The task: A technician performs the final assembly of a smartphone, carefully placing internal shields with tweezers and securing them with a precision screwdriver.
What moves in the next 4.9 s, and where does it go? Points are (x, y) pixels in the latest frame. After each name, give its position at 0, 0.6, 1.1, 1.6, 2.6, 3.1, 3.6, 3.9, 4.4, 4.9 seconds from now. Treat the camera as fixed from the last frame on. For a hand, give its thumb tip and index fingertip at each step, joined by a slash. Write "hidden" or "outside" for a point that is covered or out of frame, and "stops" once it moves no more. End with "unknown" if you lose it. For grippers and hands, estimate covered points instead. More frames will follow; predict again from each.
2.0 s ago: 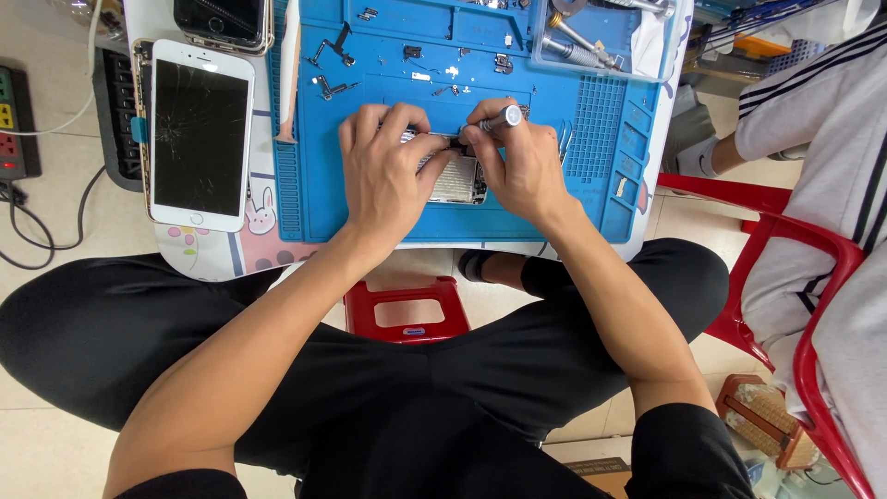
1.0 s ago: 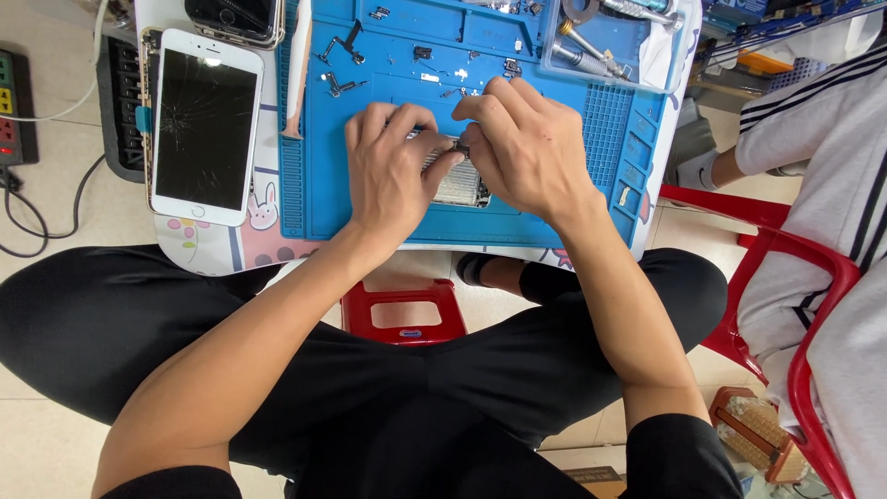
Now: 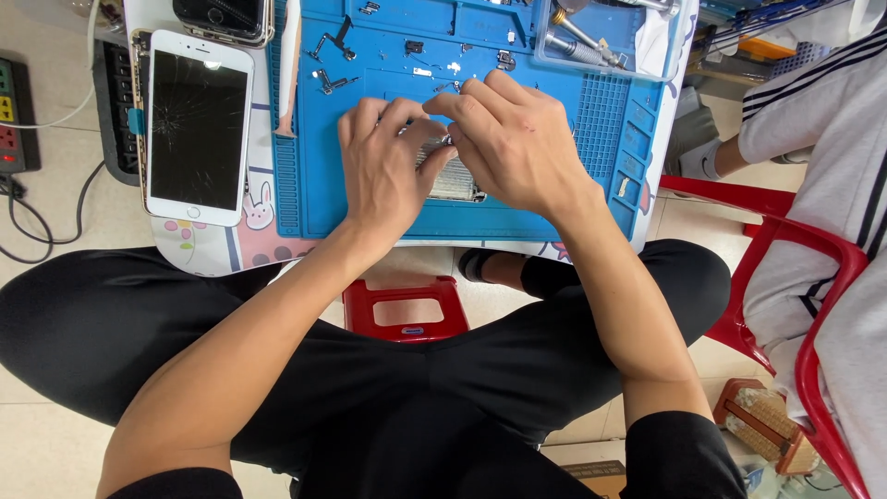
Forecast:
silver precision screwdriver: (449, 139) (450, 137) hidden hidden (503, 114) (640, 26) (607, 28) stops
right hand: (459, 114)/(438, 108) (456, 112)/(445, 94) (447, 110)/(444, 113) (452, 120)/(447, 108) (511, 95)/(499, 86) (651, 31)/(646, 17) (630, 47)/(631, 20) (593, 95)/(594, 82) (457, 199)/(468, 150) (453, 195)/(463, 147)

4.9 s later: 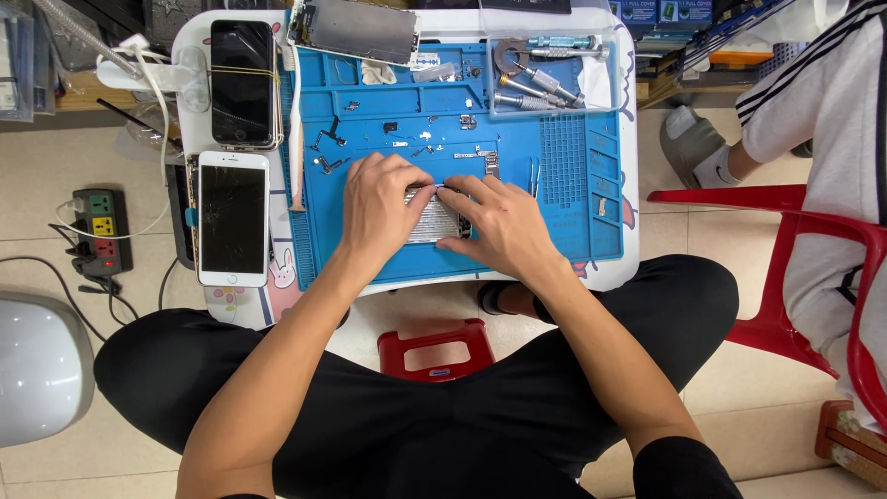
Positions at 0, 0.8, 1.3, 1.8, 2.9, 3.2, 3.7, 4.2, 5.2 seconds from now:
curved metal tweezers: (535, 182) (535, 182) (535, 182) (535, 182) (535, 182) (527, 179) (512, 173) (485, 151) (493, 154)
open smartphone chassis: (425, 216) (425, 216) (425, 216) (425, 216) (425, 216) (425, 216) (425, 217) (406, 213) (421, 210)
left hand: (428, 187)/(430, 185) (429, 200)/(424, 203) (428, 206)/(423, 205) (437, 205)/(431, 204) (408, 250)/(407, 212) (385, 243)/(393, 214) (399, 241)/(412, 217) (404, 226)/(405, 204) (445, 219)/(437, 188)
right hand: (442, 238)/(442, 197) (445, 241)/(445, 197) (442, 243)/(447, 205) (443, 240)/(444, 205) (511, 192)/(516, 196) (524, 193)/(525, 194) (529, 160)/(510, 146) (495, 168)/(472, 143) (458, 144)/(456, 147)

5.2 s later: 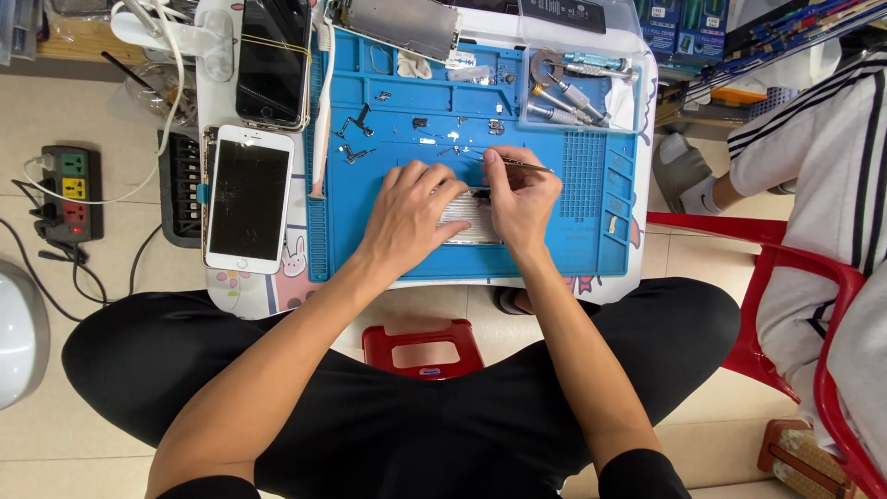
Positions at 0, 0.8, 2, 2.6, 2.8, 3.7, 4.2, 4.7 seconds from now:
curved metal tweezers: (524, 165) (505, 167) (534, 188) (551, 198) (540, 224) (519, 226) (526, 207) (518, 211)
left hand: (465, 224)/(462, 192) (444, 196)/(451, 181) (470, 208)/(478, 196) (467, 203)/(474, 197) (465, 206)/(470, 203) (457, 202)/(458, 207) (445, 191)/(442, 206) (450, 194)/(446, 208)
right hand: (490, 152)/(487, 154) (478, 152)/(477, 155) (498, 184)/(488, 192) (524, 188)/(512, 200) (498, 202)/(501, 209) (477, 212)/(481, 213) (486, 196)/(484, 203) (478, 196)/(476, 204)

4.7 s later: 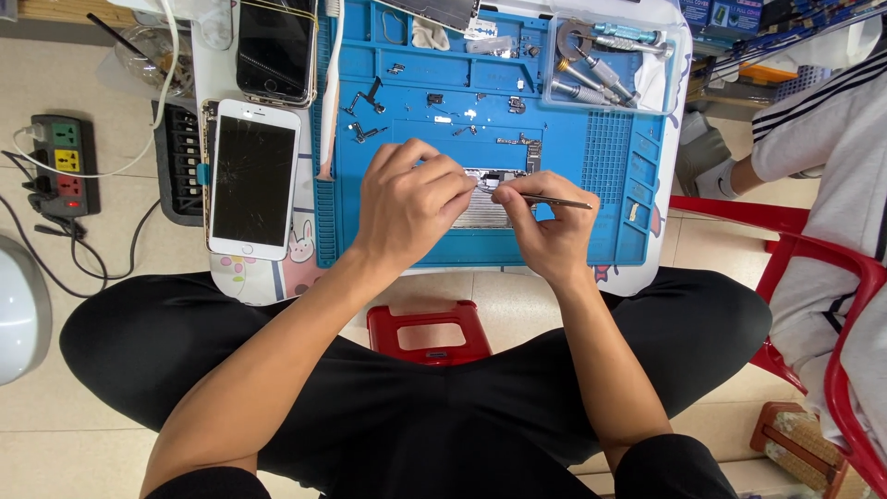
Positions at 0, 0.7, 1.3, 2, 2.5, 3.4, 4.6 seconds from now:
curved metal tweezers: (542, 198) (548, 196) (550, 194) (522, 177) (519, 176) (517, 180) (535, 176)
left hand: (469, 178)/(464, 193) (468, 179)/(465, 192) (468, 177)/(466, 188) (453, 190)/(442, 183) (446, 217)/(456, 184) stops
right hand: (499, 181)/(497, 190) (503, 179)/(500, 189) (505, 177)/(500, 188) (486, 165)/(481, 172) (483, 164)/(477, 172) (480, 165)/(478, 174) (502, 158)/(491, 168)

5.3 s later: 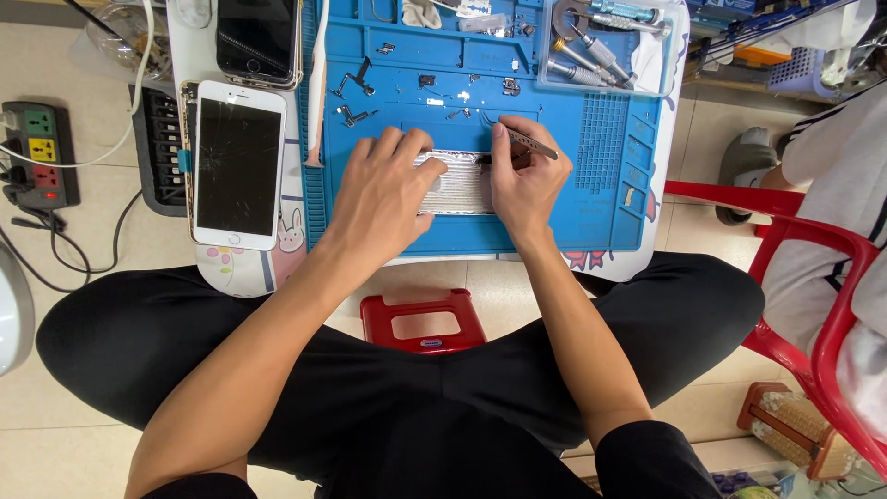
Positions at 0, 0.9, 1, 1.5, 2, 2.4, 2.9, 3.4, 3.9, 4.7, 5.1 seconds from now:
silver precision screwdriver: (600, 53) (600, 53) (600, 53) (600, 53) (600, 53) (600, 53) (600, 53) (626, 39) (526, 131) (580, 167) (576, 169)
curved metal tweezers: (524, 140) (520, 142) (523, 146) (535, 192) (600, 157) (561, 181) stops
left hand: (422, 215)/(436, 175) (419, 216)/(432, 167) (429, 196)/(433, 155) (466, 153)/(472, 150) (465, 141)/(471, 144) (483, 146)/(484, 139) (472, 149)/(477, 138) (484, 145)/(486, 139) (489, 150)/(485, 140) (493, 169)/(497, 163) (490, 166)/(496, 161)
right hand: (502, 122)/(499, 119) (497, 124)/(493, 119) (498, 128)/(492, 125) (493, 166)/(486, 164) (580, 135)/(570, 127) (573, 170)/(558, 166) (621, 72)/(620, 66) (627, 46)/(638, 34) (512, 140)/(515, 125) (557, 167)/(555, 155) (551, 167)/(549, 157)

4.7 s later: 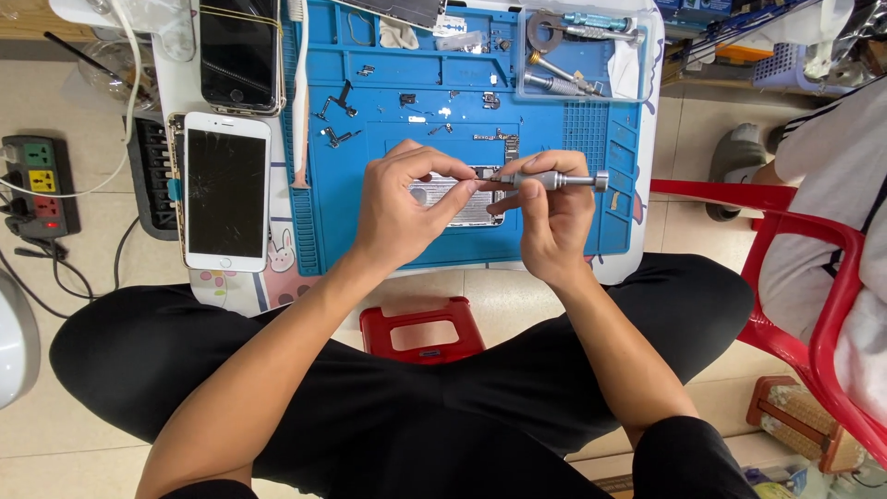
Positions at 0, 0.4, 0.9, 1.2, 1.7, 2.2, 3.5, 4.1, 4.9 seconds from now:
silver precision screwdriver: (552, 180) (548, 183) (547, 179) (545, 172) (538, 166) (525, 164) (463, 162) (457, 161) (441, 150)
left hand: (470, 185)/(474, 179) (467, 182)/(472, 177) (466, 182)/(471, 177) (463, 181)/(470, 181) (464, 180)/(471, 183) (456, 188)/(464, 155) (427, 176)/(425, 162) (422, 169)/(420, 178) (452, 225)/(435, 170)
right hand: (530, 181)/(529, 169) (524, 181)/(523, 171) (523, 179)/(522, 168) (527, 171)/(520, 164) (525, 163)/(516, 157) (515, 163)/(505, 158) (448, 166)/(452, 157) (438, 168)/(446, 157) (440, 142)/(440, 139)

